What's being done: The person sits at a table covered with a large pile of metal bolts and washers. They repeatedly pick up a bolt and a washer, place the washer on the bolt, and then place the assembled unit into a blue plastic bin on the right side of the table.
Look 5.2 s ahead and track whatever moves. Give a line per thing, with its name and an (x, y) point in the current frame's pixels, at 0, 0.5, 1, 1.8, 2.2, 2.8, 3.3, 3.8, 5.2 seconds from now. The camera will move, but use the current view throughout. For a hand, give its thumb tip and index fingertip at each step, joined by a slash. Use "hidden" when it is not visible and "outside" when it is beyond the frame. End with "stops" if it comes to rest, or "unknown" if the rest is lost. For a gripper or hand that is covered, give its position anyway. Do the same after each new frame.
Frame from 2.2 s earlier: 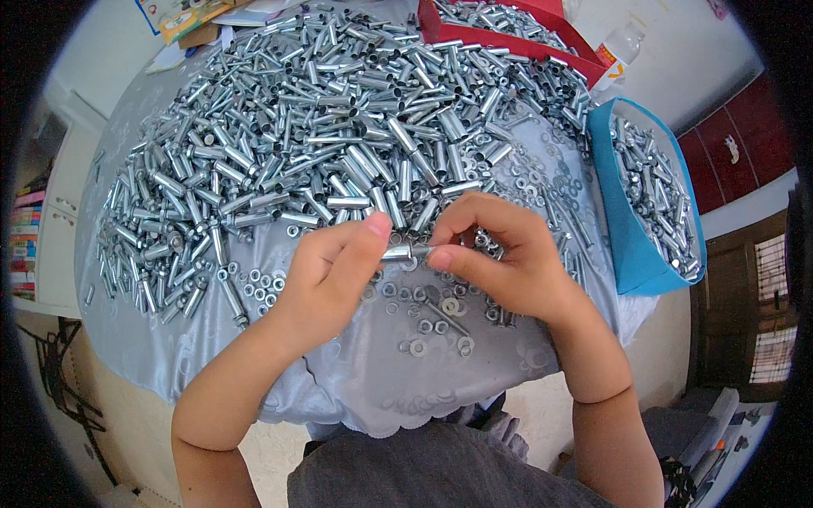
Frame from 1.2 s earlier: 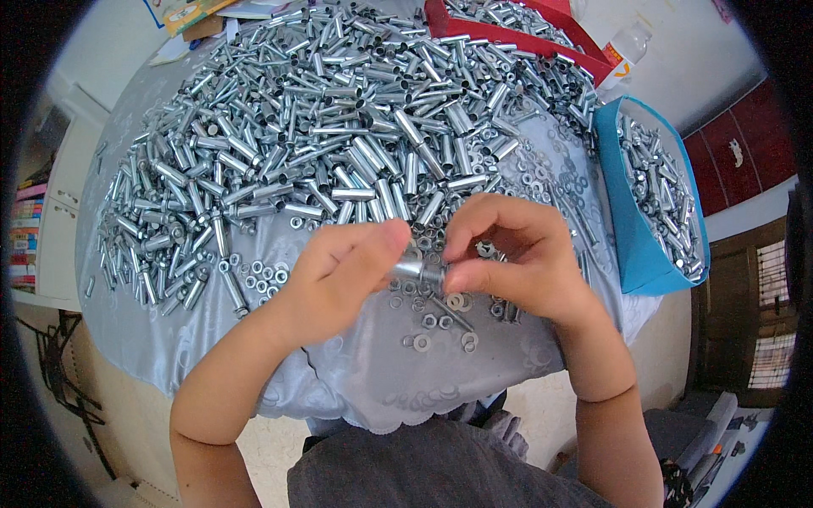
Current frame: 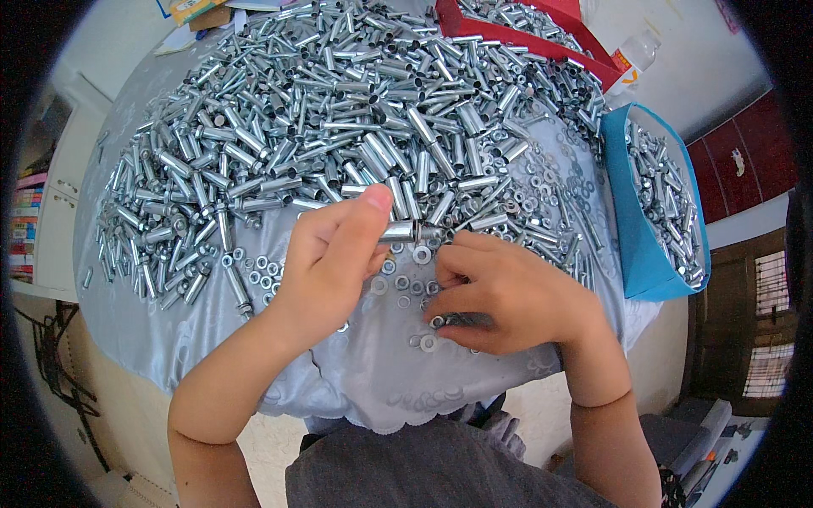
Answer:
steel sleeve anchor bolt: (398, 231) (400, 231) (408, 238) (420, 249) (411, 242) (411, 244) (413, 242) (417, 247) (427, 266)
steel hex nut: (437, 323) (428, 307) (455, 245) (447, 249) (442, 244) (447, 245) (449, 244) (447, 248) (454, 267)
left hand: (377, 191)/(370, 259) (382, 192)/(374, 258) (392, 201)/(387, 265) (410, 226)/(390, 251) (397, 214)/(381, 258) (397, 208)/(385, 269) (393, 206)/(385, 269) (402, 215)/(390, 268) (419, 235)/(401, 273)
right hand: (454, 328)/(445, 316) (447, 316)/(445, 297) (460, 267)/(464, 227) (451, 261)/(446, 243) (449, 266)/(446, 236) (454, 263)/(452, 228) (454, 259)/(452, 232) (447, 284)/(447, 236) (452, 290)/(460, 253)

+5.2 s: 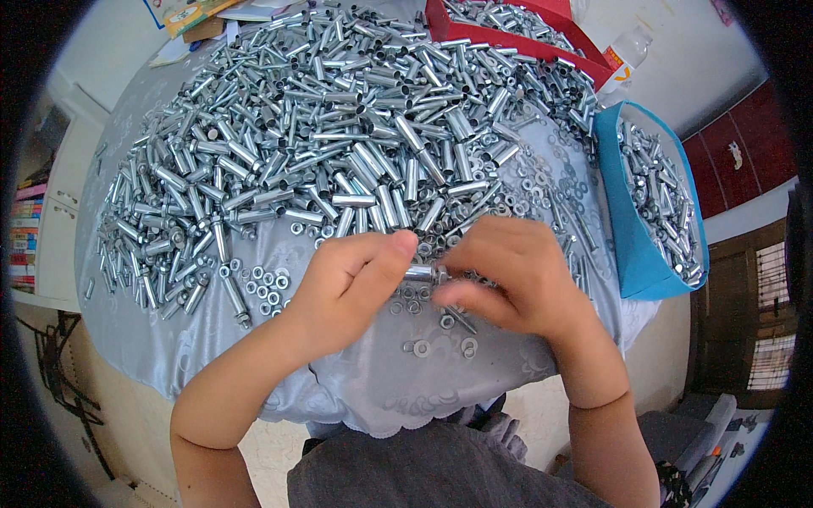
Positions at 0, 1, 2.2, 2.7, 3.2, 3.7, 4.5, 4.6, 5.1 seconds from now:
steel sleeve anchor bolt: (418, 273) (417, 269) (206, 134) (227, 172) stops
threaded steel bolt: (459, 319) (459, 319) (459, 319) (459, 319) (456, 311) (420, 275) (422, 224) (424, 226) (441, 236)
shiny steel sleeve: hidden hidden (480, 227) (480, 227) (471, 229) (479, 201) (475, 206) (475, 207) (437, 236)
left hand: (406, 243)/(392, 281) (405, 242)/(396, 278) (182, 129)/(231, 154) (438, 303)/(447, 282) (429, 313)/(434, 294) (435, 308)/(433, 293) (388, 218)/(390, 216) (387, 219)/(389, 214) (413, 249)/(413, 229)
right hand: (441, 297)/(448, 260) (438, 293)/(443, 256) (501, 205)/(492, 218) (488, 203)/(493, 205) (488, 234)/(486, 218) (484, 214)/(481, 185) (490, 208)/(487, 175) (488, 213)/(485, 179) (458, 255)/(460, 223)

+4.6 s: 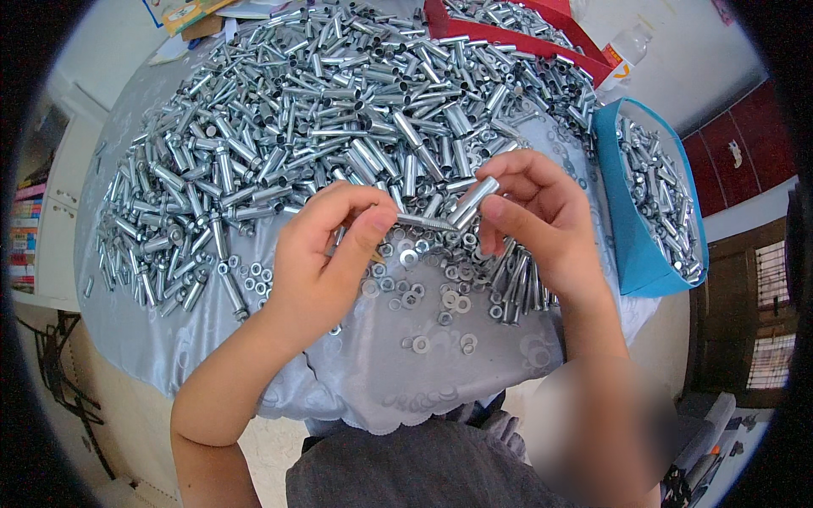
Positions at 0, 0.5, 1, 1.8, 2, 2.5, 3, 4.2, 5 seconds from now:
threaded steel bolt: (422, 221) (439, 231) (431, 242) (398, 234) (403, 234) (407, 253) (416, 257) (398, 233) (405, 245)
shiny steel sleeve: (473, 203) (434, 232) (420, 243) (393, 233) (397, 233) (406, 251) (415, 256) (398, 232) (410, 242)
flat steel washer: (462, 305) (462, 305) (462, 305) (442, 305) (437, 292) (439, 253) (431, 258) (413, 233) hidden
small steel lock washer: hidden hidden hidden hidden hidden hidden hidden (446, 253) (430, 242)
left hand: (385, 215)/(387, 210) (411, 245)/(411, 225) (422, 256)/(410, 265) (373, 217)/(387, 234) (377, 218)/(393, 235) (392, 220)/(380, 275) (398, 227)/(387, 280) (381, 198)/(376, 263) (393, 208)/(386, 269)
right hand: (485, 209)/(483, 175) (455, 250)/(458, 219) (441, 253)/(425, 233) (468, 308)/(455, 295) (452, 296)/(452, 285) (445, 256)/(452, 234) (438, 271)/(445, 248) (453, 261)/(455, 243) (441, 254)/(439, 233)

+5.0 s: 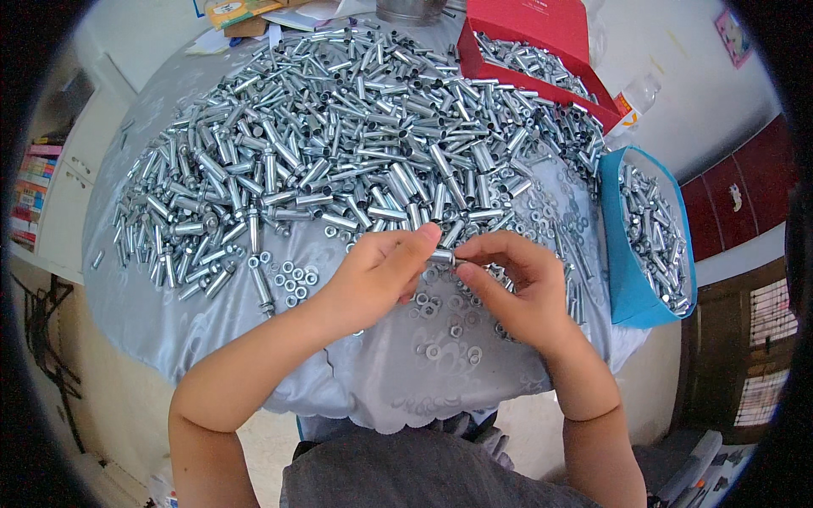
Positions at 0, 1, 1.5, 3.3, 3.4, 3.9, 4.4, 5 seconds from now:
threaded steel bolt: (440, 257) (425, 224) (436, 245) (442, 270) (445, 276) (450, 277) (353, 184) (253, 91)
shiny steel sleeve: (440, 257) (422, 227) (434, 247) (443, 270) (446, 276) (450, 277) hidden hidden
steel hex nut: hidden (446, 265) (459, 248) (460, 275) (465, 280) (467, 282) hidden hidden
left hand: (429, 226)/(414, 279) (413, 194)/(396, 246) (424, 215)/(409, 268) (435, 254)/(426, 290) (437, 255)/(428, 291) (444, 265)/(430, 290) (374, 202)/(383, 233) (384, 219)/(393, 199)
right hand: (464, 270)/(464, 252) (461, 284)/(459, 258) (466, 264)/(468, 234) (455, 300)/(453, 256) (456, 303)/(458, 256) (455, 301)/(465, 273) (498, 252)/(477, 288) (558, 192)/(544, 224)

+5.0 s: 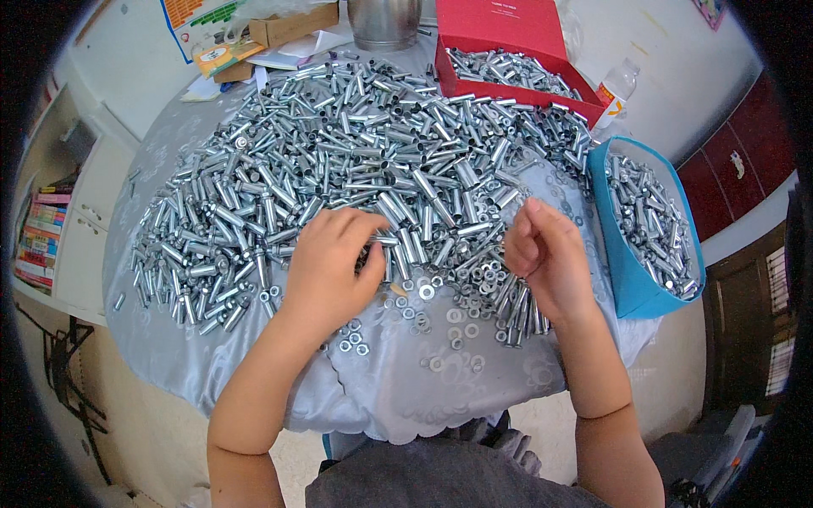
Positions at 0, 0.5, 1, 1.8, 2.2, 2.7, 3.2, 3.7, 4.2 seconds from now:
shiny steel sleeve: hidden hidden hidden (421, 273) (424, 285) (431, 288) (421, 280) (443, 276) (393, 253)
threaded steel bolt: hidden hidden (467, 264) (453, 277) (481, 258) (461, 273) (429, 275) (445, 276) (406, 253)
left hand: (376, 247)/(381, 228) (406, 272)/(412, 254) (430, 280)/(445, 260) (428, 285)/(423, 263) (439, 302)/(433, 275) (443, 307)/(437, 257) (434, 296)/(431, 248) (426, 275)/(417, 290) (371, 227)/(377, 273)
right hand: (535, 199)/(526, 232) (519, 219)/(522, 222) (495, 265)/(489, 252) (473, 285)/(465, 268) (482, 269)/(480, 248) (468, 282)/(469, 253) (464, 289)/(462, 254) (457, 294)/(466, 280) (457, 328)/(447, 310)

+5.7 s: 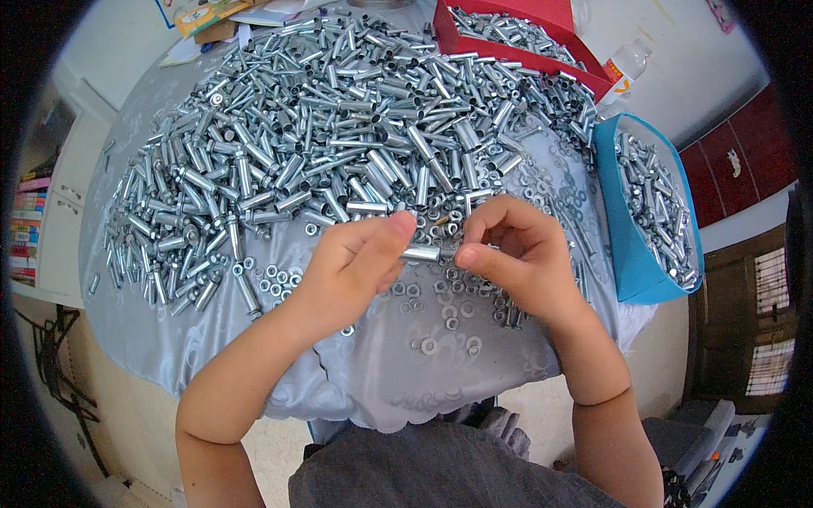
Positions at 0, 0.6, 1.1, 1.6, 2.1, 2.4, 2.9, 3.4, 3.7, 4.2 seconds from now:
shiny steel sleeve: (420, 254) (375, 204) (396, 221) (415, 245) (423, 255) (405, 238) (398, 222) (411, 243) (415, 251) (416, 251)
threaded steel bolt: (427, 254) (387, 203) (404, 221) (419, 247) (426, 255) (410, 238) (403, 222) (416, 244) (419, 252) (419, 251)
flat steel washer: (455, 255) (396, 201) (415, 220) (435, 248) (441, 256) (426, 238) (419, 222) (431, 245) (435, 254) (435, 255)
small steel lock washer: hidden (411, 303) (439, 268) (444, 251) (445, 258) hidden hidden hidden hidden hidden
steel hex nut: hidden hidden hidden hidden hidden hidden (423, 276) (453, 247) (450, 261) (447, 263)
left hand: (402, 216)/(388, 274) (350, 172)/(350, 234) (373, 191)/(373, 249) (395, 212)/(388, 267) (408, 227)/(402, 270) (384, 207)/(384, 257) (378, 193)/(374, 247) (391, 206)/(382, 260) (395, 210)/(392, 266) (396, 212)/(392, 270)
right hand: (456, 254)/(463, 242) (434, 310)/(430, 295) (446, 275)/(444, 259) (451, 256)/(457, 241) (449, 271)/(460, 250) (440, 288)/(446, 261) (435, 289)/(429, 269) (456, 257)/(456, 237) (456, 267)/(452, 244) (450, 289)/(444, 252)

